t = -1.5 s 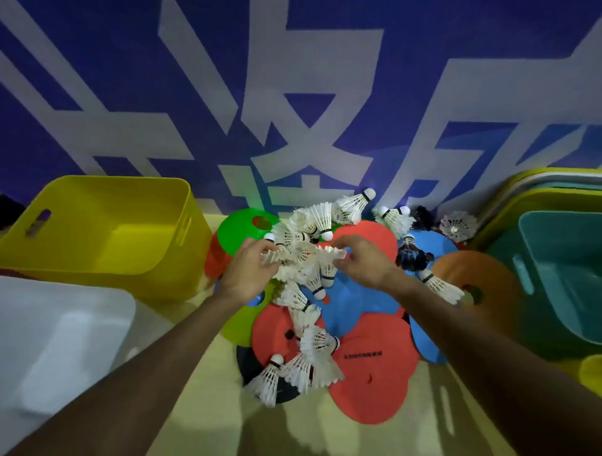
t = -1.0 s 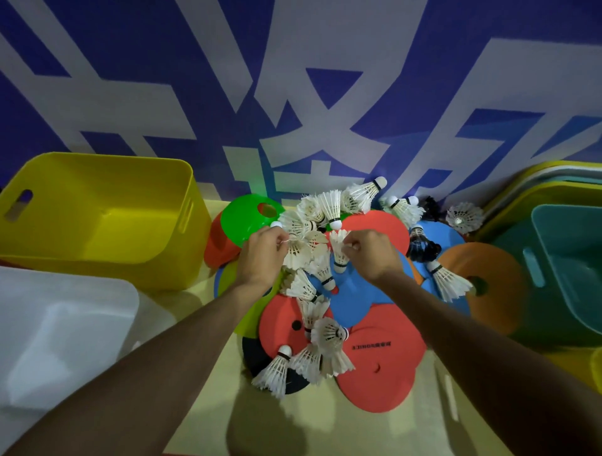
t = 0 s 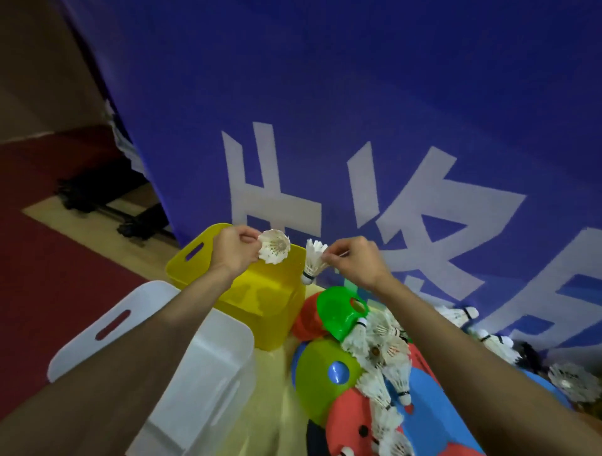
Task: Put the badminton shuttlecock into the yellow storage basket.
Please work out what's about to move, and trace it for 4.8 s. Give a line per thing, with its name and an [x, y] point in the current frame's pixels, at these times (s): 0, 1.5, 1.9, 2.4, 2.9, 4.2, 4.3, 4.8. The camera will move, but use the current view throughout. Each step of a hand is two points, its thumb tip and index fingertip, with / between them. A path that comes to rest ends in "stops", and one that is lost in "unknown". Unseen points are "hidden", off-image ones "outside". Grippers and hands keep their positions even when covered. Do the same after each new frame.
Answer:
white shuttlecock: [373, 387] [373, 387] [379, 392] [378, 389] [363, 321] [243, 284] [244, 296] [244, 296]
white shuttlecock: [400, 382] [400, 382] [399, 383] [419, 388] [399, 324] [257, 277] [253, 293] hidden
left hand: [259, 243]/[259, 237] [355, 338]/[362, 337] [379, 392]/[374, 375] [383, 388]/[379, 384] [360, 315]/[355, 311] [228, 266]/[229, 263] [231, 269]/[233, 266] [285, 282]/[294, 271]
right hand: [324, 254]/[323, 256] [409, 352]/[400, 344] [407, 378]/[402, 369] [438, 388]/[438, 402] [409, 320]/[411, 327] [269, 274]/[266, 271] [272, 276]/[268, 269] [326, 288]/[328, 276]

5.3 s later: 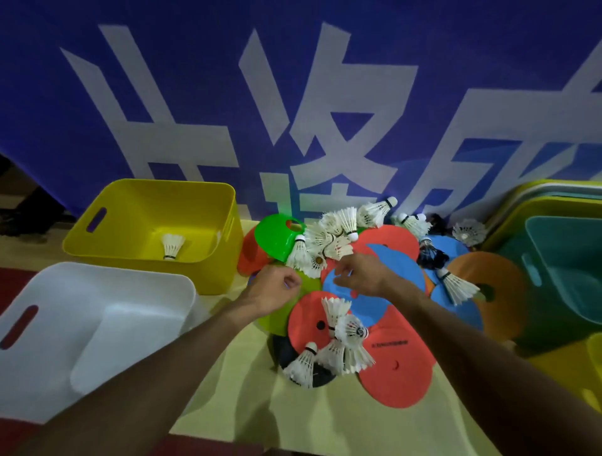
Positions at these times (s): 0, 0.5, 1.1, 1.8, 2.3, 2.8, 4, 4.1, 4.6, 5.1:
white shuttlecock: [335, 312] [338, 310] [329, 311] [238, 178] [156, 185] [169, 243] hidden hidden hidden hidden
white shuttlecock: [351, 330] [352, 330] [367, 317] [278, 197] [200, 194] [193, 244] hidden hidden hidden hidden
white shuttlecock: [302, 366] [302, 366] [302, 366] [302, 366] [302, 366] [302, 366] [302, 366] [302, 366] [297, 361] [285, 315]
white shuttlecock: [332, 355] [332, 355] [332, 355] [332, 355] [332, 355] [332, 355] [332, 355] [332, 355] [321, 353] [318, 305]
left hand: [296, 286]/[300, 283] [334, 312]/[339, 294] [325, 306]/[328, 298] [227, 177]/[229, 168] [146, 186]/[150, 178] [160, 215]/[166, 201] [283, 332]/[289, 321] [284, 347]/[290, 334] [290, 361]/[291, 349] [282, 301]/[279, 304]
right hand: [337, 281]/[338, 281] [356, 321]/[357, 312] [376, 299]/[368, 298] [285, 178]/[285, 179] [216, 179]/[209, 176] [212, 207]/[205, 209] [312, 337]/[320, 332] [311, 348]/[318, 342] [321, 339]/[321, 333] [327, 287]/[328, 295]

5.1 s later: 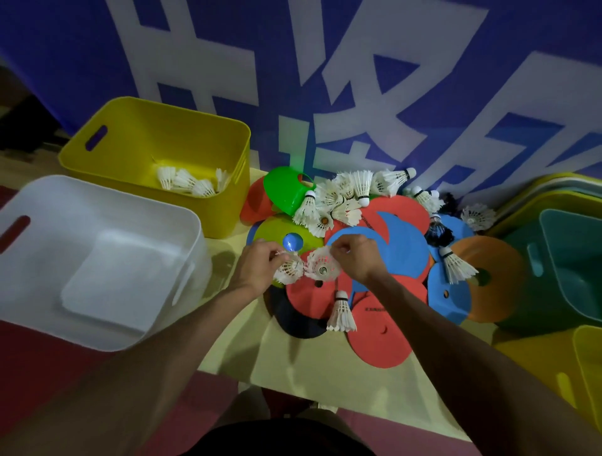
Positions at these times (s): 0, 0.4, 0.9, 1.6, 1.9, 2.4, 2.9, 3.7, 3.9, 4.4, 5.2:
white shuttlecock: [289, 268] [276, 179] [205, 85] [172, 158] hidden hidden hidden hidden hidden hidden hidden
white shuttlecock: [322, 264] [320, 187] [252, 116] [198, 163] hidden hidden hidden hidden hidden hidden hidden
white shuttlecock: [341, 314] [341, 314] [341, 314] [341, 314] [341, 314] [341, 314] [340, 317] [350, 266] [350, 230] [343, 194] [290, 142]
white shuttlecock: [307, 209] [307, 209] [307, 209] [307, 209] [307, 209] [307, 209] [307, 209] [307, 209] [307, 209] [313, 205] [235, 123]
left hand: [289, 254]/[284, 257] [270, 159]/[268, 164] [186, 65]/[191, 73] [172, 125]/[175, 125] [207, 127]/[212, 125] [303, 223]/[308, 218] [316, 283]/[324, 280] [309, 235]/[317, 229] [302, 219]/[307, 207] [311, 214]/[309, 200] [223, 118]/[222, 110]
right hand: [335, 248]/[334, 256] [340, 177]/[335, 182] [272, 109]/[266, 101] [236, 139]/[231, 137] [258, 147]/[254, 146] [343, 224]/[337, 221] [339, 328]/[339, 305] [365, 250]/[356, 249] [366, 217]/[357, 216] [357, 189]/[353, 186] [304, 139]/[301, 138]

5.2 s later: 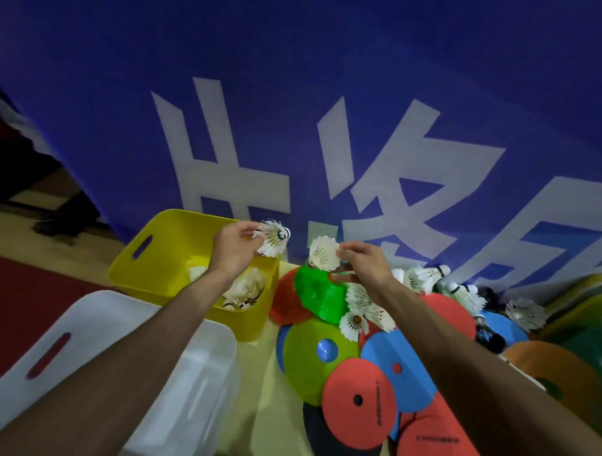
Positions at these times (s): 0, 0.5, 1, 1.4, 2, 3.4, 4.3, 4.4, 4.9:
white shuttlecock: [324, 253] [237, 256] [254, 282] hidden hidden hidden hidden hidden hidden
white shuttlecock: [272, 238] [205, 250] hidden hidden hidden hidden hidden hidden hidden
white shuttlecock: [358, 297] [358, 297] [358, 297] [358, 297] [369, 299] [315, 229] [225, 275] hidden hidden
white shuttlecock: [380, 317] [380, 317] [380, 317] [380, 317] [384, 315] [345, 247] [247, 285] hidden hidden
left hand: [262, 236]/[260, 227] [192, 255]/[193, 245] [230, 255]/[230, 239] [320, 273]/[320, 258] [360, 292]/[368, 266] [298, 220]/[299, 214] [208, 241]/[212, 230] [225, 241]/[231, 232] [326, 282]/[332, 273]
right hand: [338, 252]/[335, 249] [251, 254]/[250, 252] [292, 267]/[288, 261] [376, 272]/[373, 264] [400, 310]/[389, 299] [361, 247]/[358, 248] [279, 245]/[275, 244] [295, 243]/[291, 244] [379, 267]/[375, 267]

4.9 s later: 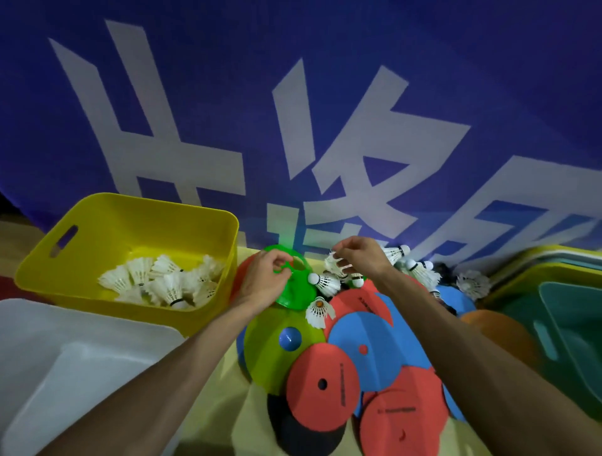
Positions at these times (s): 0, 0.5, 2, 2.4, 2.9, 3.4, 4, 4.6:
white shuttlecock: [320, 313] [324, 306] [167, 234] [137, 281] hidden hidden hidden hidden
white shuttlecock: [337, 264] [338, 263] [232, 219] [189, 279] hidden hidden hidden hidden
white shuttlecock: [325, 283] [325, 283] [325, 283] [325, 283] [325, 283] [325, 283] [329, 283] [325, 260]
white shuttlecock: [354, 264] [354, 264] [354, 264] [354, 264] [354, 264] [354, 264] [352, 264] [352, 240]
left hand: [286, 271]/[292, 262] [324, 303]/[325, 290] [149, 229]/[147, 222] [124, 252]/[124, 244] [240, 238]/[244, 233] [316, 279]/[315, 269] [324, 286]/[330, 266] [317, 267]/[313, 245]
right hand: [340, 253]/[336, 253] [350, 260]/[349, 252] [256, 220]/[250, 210] [207, 240]/[199, 234] [313, 236]/[298, 220] [367, 251]/[360, 242] [360, 259]/[356, 254] [362, 240]/[361, 242]

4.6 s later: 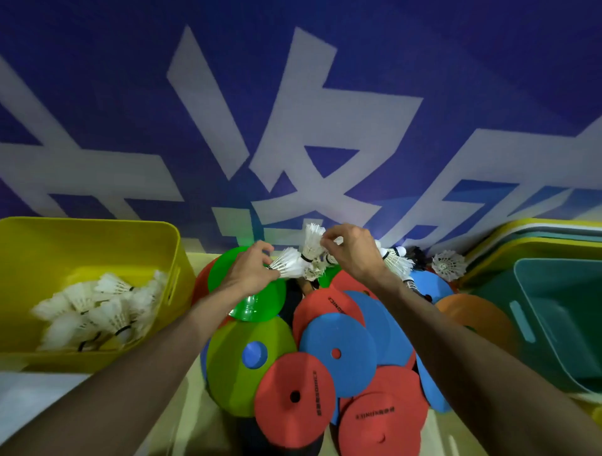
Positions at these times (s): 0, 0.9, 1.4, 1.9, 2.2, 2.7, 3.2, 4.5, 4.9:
white shuttlecock: [288, 263] [48, 280] hidden hidden hidden hidden hidden hidden hidden
white shuttlecock: [312, 241] [129, 274] hidden hidden hidden hidden hidden hidden hidden
white shuttlecock: [314, 269] [314, 269] [314, 269] [314, 269] [314, 269] [313, 267] [317, 268] [236, 241] [137, 274]
white shuttlecock: [353, 252] [353, 252] [353, 252] [353, 252] [353, 252] [344, 252] [353, 249] [305, 228] [203, 262]
left hand: [278, 273]/[273, 248] [47, 301]/[26, 284] [60, 282]/[56, 256] [226, 266]/[230, 248] [279, 271]/[281, 252] [309, 282]/[302, 258] [310, 282]/[316, 250] [221, 237]/[224, 233] [116, 270]/[117, 267]
right hand: [323, 239]/[323, 241] [151, 261]/[154, 264] [175, 256]/[173, 242] [301, 243]/[294, 236] [349, 245]/[343, 237] [342, 258]/[348, 249] [345, 254]/[352, 247] [328, 220]/[329, 217] [229, 247]/[224, 248]

